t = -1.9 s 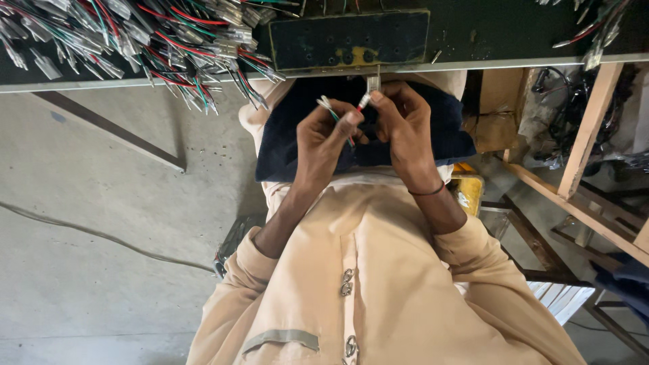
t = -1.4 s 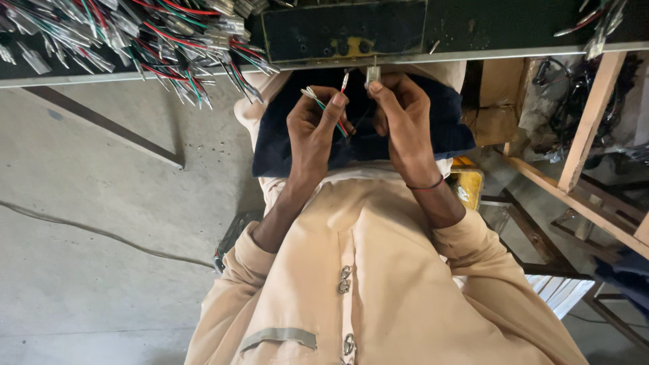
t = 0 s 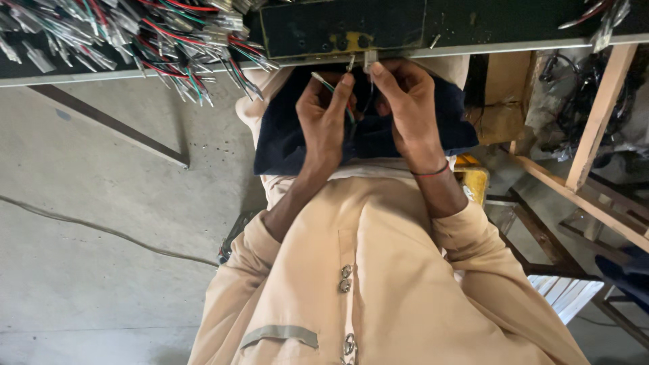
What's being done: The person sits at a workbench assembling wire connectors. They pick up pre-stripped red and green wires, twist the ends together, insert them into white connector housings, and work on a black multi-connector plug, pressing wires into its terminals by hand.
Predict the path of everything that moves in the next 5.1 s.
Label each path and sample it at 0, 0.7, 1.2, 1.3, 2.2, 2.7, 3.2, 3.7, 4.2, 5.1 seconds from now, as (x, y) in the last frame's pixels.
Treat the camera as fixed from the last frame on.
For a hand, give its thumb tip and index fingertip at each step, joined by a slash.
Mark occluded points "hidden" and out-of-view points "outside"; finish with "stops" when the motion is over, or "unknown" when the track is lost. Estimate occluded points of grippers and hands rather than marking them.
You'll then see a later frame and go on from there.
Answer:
black switch cable with red and green wires: (354, 118) (350, 114) (347, 113) (351, 115) (350, 116) (345, 116) (341, 116) (341, 117) (338, 117) (344, 100)
left hand: (348, 75)/(349, 80) (337, 72)/(345, 85) (336, 73)/(342, 79) (340, 76)/(343, 83) (341, 72)/(337, 81) (313, 75)/(329, 88) (335, 74)/(336, 97) (333, 74)/(332, 99) (327, 64)/(330, 91) (317, 94)/(322, 111)
right hand: (378, 69)/(373, 75) (366, 70)/(358, 72) (353, 72)/(350, 77) (354, 70)/(351, 74) (357, 70)/(352, 73) (354, 70)/(349, 75) (355, 67)/(351, 71) (354, 68)/(350, 72) (361, 72)/(352, 77) (371, 88)/(355, 54)

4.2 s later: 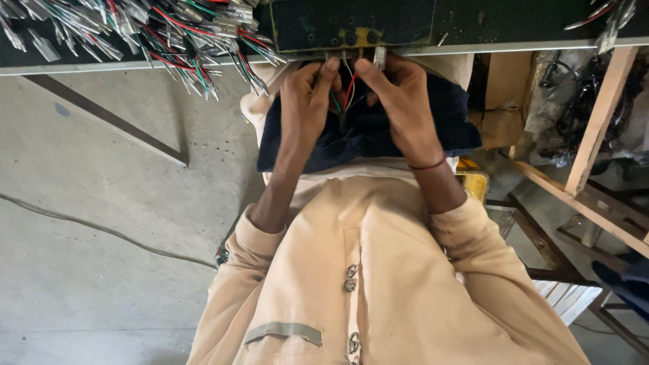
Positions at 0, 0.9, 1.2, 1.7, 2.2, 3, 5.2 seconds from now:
black switch cable with red and green wires: (344, 114) (349, 97) (342, 116) (346, 122) (345, 119) (346, 125) hidden
black-headed keys on a ring: hidden hidden hidden (462, 118) (443, 130) (542, 92) hidden
left hand: (335, 60)/(336, 88) (325, 88)/(329, 106) (408, 127)/(424, 85) (444, 134)/(431, 121) (434, 143)/(430, 132) (442, 131)/(419, 129) unknown
right hand: (369, 67)/(360, 73) (377, 86)/(362, 50) (436, 112)/(431, 96) (467, 126)/(465, 113) (447, 140)/(451, 136) (512, 104)/(512, 89) (324, 147)/(295, 95)

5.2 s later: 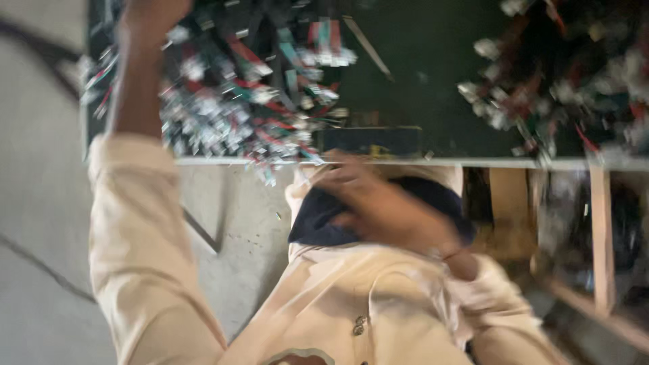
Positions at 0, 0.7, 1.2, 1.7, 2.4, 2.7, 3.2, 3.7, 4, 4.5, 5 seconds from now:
black switch cable with red and green wires: hidden hidden (437, 186) (413, 220) (402, 211) (393, 203) (377, 189) (389, 199) (382, 207) (384, 206) (382, 212)

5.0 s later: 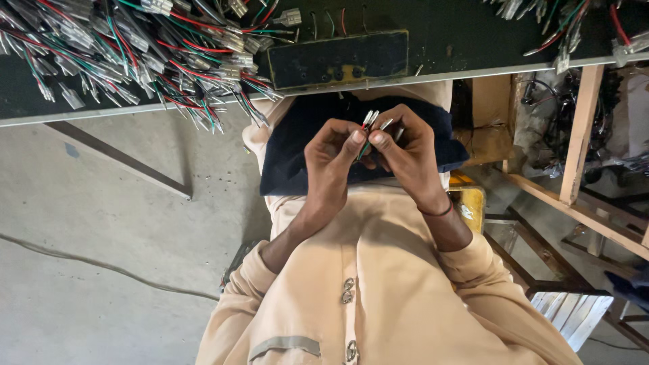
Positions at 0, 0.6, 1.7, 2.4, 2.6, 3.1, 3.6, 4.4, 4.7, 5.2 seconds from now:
black switch cable with red and green wires: (364, 147) (363, 150) (352, 140) stops
left hand: (360, 135)/(363, 136) (359, 133)/(363, 129) (340, 114)/(344, 115) (346, 109)/(347, 117) (348, 110)/(348, 120) (348, 105)/(347, 115) (346, 103)/(345, 116) (347, 106)/(344, 122) (346, 105)/(347, 117) (341, 108)/(343, 118)
right hand: (373, 130)/(376, 132) (364, 136)/(365, 114) (371, 95)/(367, 110) (372, 94)/(365, 100) (369, 103)/(364, 105) (369, 93)/(363, 94) (371, 103)/(365, 105) (367, 103)/(360, 105) (368, 106)/(361, 109) (367, 96)/(358, 97)

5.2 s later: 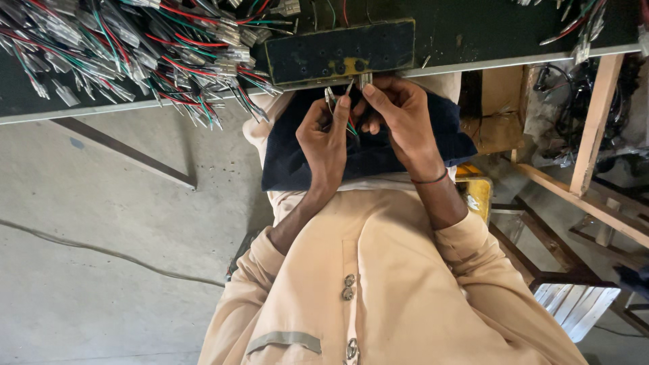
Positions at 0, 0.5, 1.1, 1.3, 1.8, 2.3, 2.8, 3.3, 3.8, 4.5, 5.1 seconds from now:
black switch cable with red and green wires: (356, 134) (359, 134) (358, 120) (345, 126) (356, 129) (354, 130) (348, 121) (349, 129) (344, 130) (343, 120) (378, 140)
left hand: (344, 101)/(345, 111) (348, 103)/(350, 112) (350, 89)/(350, 93) (333, 96)/(336, 105) (344, 98)/(345, 120) (341, 96)/(343, 111) (337, 89)/(339, 98) (327, 102)/(335, 122) (331, 90)/(337, 115) (348, 110)/(332, 101) (331, 104)/(323, 89)
right hand: (370, 88)/(361, 90) (371, 88)/(364, 91) (364, 96)/(361, 95) (358, 99)/(355, 102) (362, 94)/(357, 95) (360, 95)/(354, 95) (355, 101)/(354, 99) (344, 99)/(346, 101) (358, 100)/(349, 103) (389, 96)/(372, 73) (467, 124)/(456, 120)

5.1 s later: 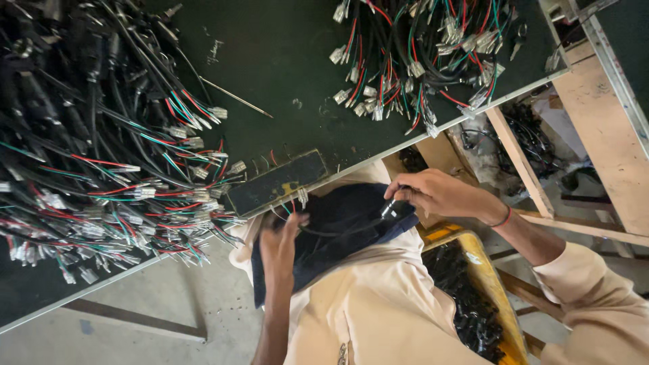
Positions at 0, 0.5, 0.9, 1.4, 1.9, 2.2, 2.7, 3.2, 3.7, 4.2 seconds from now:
black switch cable with red and green wires: (340, 232) (332, 239) (323, 239) (319, 236) (321, 234) (318, 231) (321, 232) (325, 240) (356, 232) (358, 226)
left hand: (295, 218)/(286, 209) (404, 210)/(385, 187) (395, 226)/(378, 214) (388, 232)/(379, 213) (390, 229)/(382, 209) (387, 226)/(381, 204) (390, 228)/(384, 206) (381, 241)/(373, 196) (314, 204)/(303, 210) (315, 196)/(306, 206)
right hand: (398, 198)/(391, 198) (408, 191)/(406, 186) (421, 214)/(404, 204) (397, 216)/(403, 213) (400, 218)/(408, 218) (399, 213)/(407, 217) (404, 221)/(407, 209) (414, 219)/(419, 210) (417, 222)/(421, 213) (420, 213)/(421, 208)

